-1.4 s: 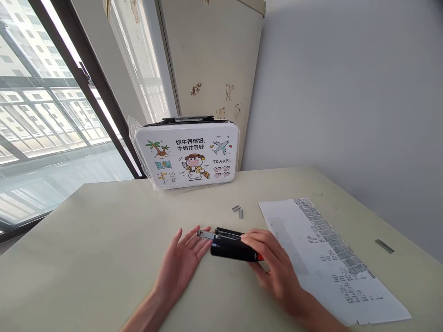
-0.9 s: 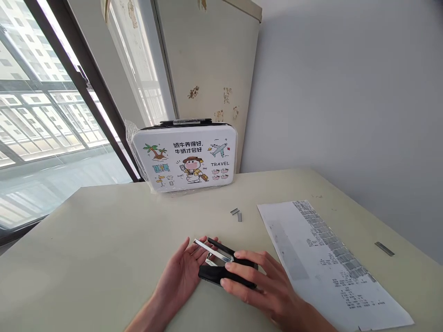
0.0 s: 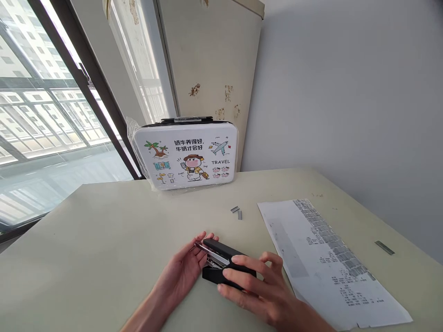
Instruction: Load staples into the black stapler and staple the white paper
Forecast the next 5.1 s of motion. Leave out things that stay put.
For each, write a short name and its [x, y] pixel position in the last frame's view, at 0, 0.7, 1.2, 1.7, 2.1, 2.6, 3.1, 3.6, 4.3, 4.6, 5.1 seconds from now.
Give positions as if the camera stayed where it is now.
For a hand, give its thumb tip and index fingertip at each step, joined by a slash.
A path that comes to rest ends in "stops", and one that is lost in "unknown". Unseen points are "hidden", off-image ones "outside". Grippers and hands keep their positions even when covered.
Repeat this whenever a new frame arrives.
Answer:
black stapler: [226, 265] [235, 254] [236, 251] [239, 249] [239, 247] [218, 225] [198, 215] stops
short strip of staples: hidden [195, 253] [197, 259] [200, 260] [197, 257] [197, 258] [196, 259] [209, 269] [319, 243] [361, 233] [361, 233]
left hand: [198, 239]/[206, 234] [199, 239]/[204, 232] [212, 254]/[215, 238] [214, 259]/[217, 242] [209, 252]/[215, 241] [206, 256]/[202, 267] [194, 243]/[202, 243] [198, 241]/[220, 248] [209, 245]/[225, 257] [211, 248]/[226, 260] [216, 253]/[225, 261]
right hand: [234, 285]/[223, 292] [253, 270]/[231, 274] [255, 261]/[233, 266] [262, 255]/[238, 262] [262, 254]/[238, 258] [223, 231]/[217, 220] [204, 218]/[199, 207] [207, 277]/[201, 264] [357, 235]/[353, 227] [342, 228]/[340, 218] [246, 262]/[250, 274]

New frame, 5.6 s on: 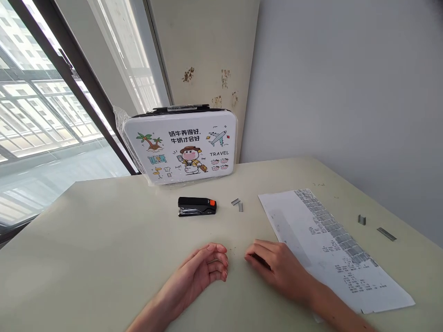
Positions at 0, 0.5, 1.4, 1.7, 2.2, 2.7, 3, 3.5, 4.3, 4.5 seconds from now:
black stapler: [197, 206] [197, 206] [197, 206] [197, 206] [197, 206] [197, 206] [197, 206] [197, 206] [247, 219] [276, 236]
white printed paper: [326, 250] [326, 250] [325, 251] [325, 251] [316, 269] [280, 292] [214, 306] [204, 302] [196, 286] [196, 286]
right hand: [248, 255]/[250, 266] [249, 255]/[252, 267] [295, 214]/[295, 204] [296, 217]/[295, 207] [291, 219]/[283, 215] [267, 250]/[262, 238] [223, 270]/[219, 257] [221, 224]/[212, 213] [247, 222]/[242, 213] [276, 236]/[267, 229]

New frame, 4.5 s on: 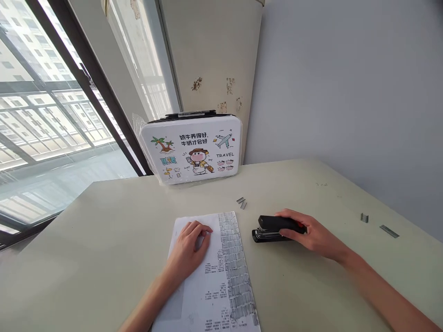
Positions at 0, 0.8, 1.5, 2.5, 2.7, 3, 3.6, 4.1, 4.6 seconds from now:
black stapler: [279, 229] [283, 236] [285, 235] [288, 235] [287, 234] [287, 235] [286, 235] [287, 236] [288, 242]
short strip of staples: [244, 205] [244, 205] [244, 205] [249, 206] [251, 206] [248, 217] [250, 236] [251, 238] [267, 252]
left hand: [209, 235]/[212, 236] [208, 229]/[210, 230] [268, 240]/[261, 237] [249, 203]/[244, 204] [251, 206]/[248, 209] [247, 218]/[248, 217] [252, 237]/[253, 235] [252, 240]/[252, 237] [268, 257]/[261, 256]
right hand: [278, 227]/[271, 222] [295, 211]/[284, 215] [297, 212]/[282, 220] [307, 204]/[287, 219] [306, 204]/[286, 219] [302, 205]/[285, 219] [302, 206]/[284, 221] [300, 208]/[285, 220] [306, 204]/[283, 217]

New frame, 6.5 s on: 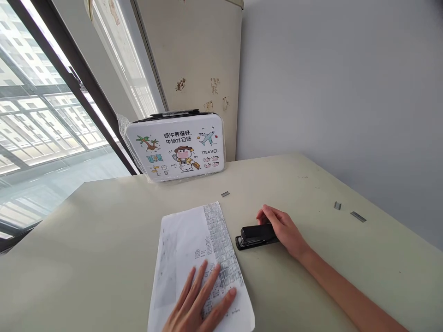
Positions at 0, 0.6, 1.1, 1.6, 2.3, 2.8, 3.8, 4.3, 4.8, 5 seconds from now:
black stapler: [258, 236] [263, 257] [252, 262] [250, 264] [250, 266] [274, 252] [258, 261] [266, 253] [306, 227] [323, 229]
white printed paper: hidden [206, 260] [207, 258] [208, 258] [208, 258] [206, 258] [193, 261] [194, 260] [236, 275] [274, 265]
right hand: [264, 206]/[260, 223] [267, 217]/[261, 237] [235, 235]/[229, 233] [229, 239]/[228, 230] [232, 238]/[231, 229] [232, 240]/[227, 222] [268, 240]/[262, 256] [270, 244]/[264, 245] [304, 236]/[308, 228] [319, 238]/[323, 228]

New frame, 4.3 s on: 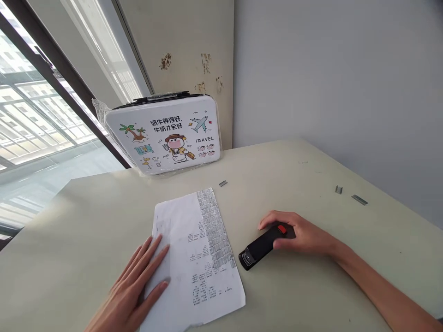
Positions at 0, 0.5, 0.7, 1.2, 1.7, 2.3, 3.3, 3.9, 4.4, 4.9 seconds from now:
black stapler: [265, 244] [307, 215] [325, 217] [300, 214] [229, 208] [215, 218] [215, 218] [208, 223] [208, 225] [212, 218]
white printed paper: [191, 255] [235, 268] [274, 255] [310, 223] stops
left hand: [161, 279]/[167, 246] outside/[216, 267] [251, 306]/[249, 243] [303, 252]/[296, 219] [173, 211]/[161, 228] [173, 207]/[160, 224] [172, 207]/[161, 225] [175, 208]/[189, 205] [180, 209]/[194, 208] [182, 211]/[190, 207]
right hand: [270, 235]/[263, 236] [305, 224]/[308, 216] [322, 227]/[325, 215] [298, 222]/[303, 217] [227, 215]/[234, 211] [218, 215]/[217, 212] [220, 215]/[219, 214] [224, 227]/[210, 227] [219, 230]/[205, 234] [229, 221]/[213, 223]

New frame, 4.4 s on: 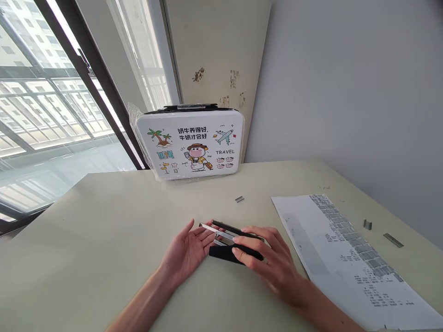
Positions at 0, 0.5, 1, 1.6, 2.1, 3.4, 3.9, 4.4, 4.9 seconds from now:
black stapler: [234, 244] [237, 237] [239, 233] [235, 228] [208, 205] [211, 202] stops
short strip of staples: hidden [203, 241] [204, 239] [188, 239] [185, 242] hidden [408, 249] [412, 254] [412, 254]
left hand: [199, 220]/[214, 221] [203, 223]/[209, 219] [215, 239]/[221, 223] [195, 227]/[198, 224] [194, 228]/[198, 226] [201, 220]/[213, 223] [203, 220]/[212, 223] [206, 223]/[213, 225] [209, 225]/[204, 238]
right hand: [246, 252]/[232, 256] [256, 243]/[240, 244] [261, 241]/[244, 236] [242, 232]/[239, 226] [213, 208]/[213, 202] [330, 231]/[328, 220] [397, 253]/[402, 249] [371, 237]/[369, 231] [230, 270]/[238, 282]

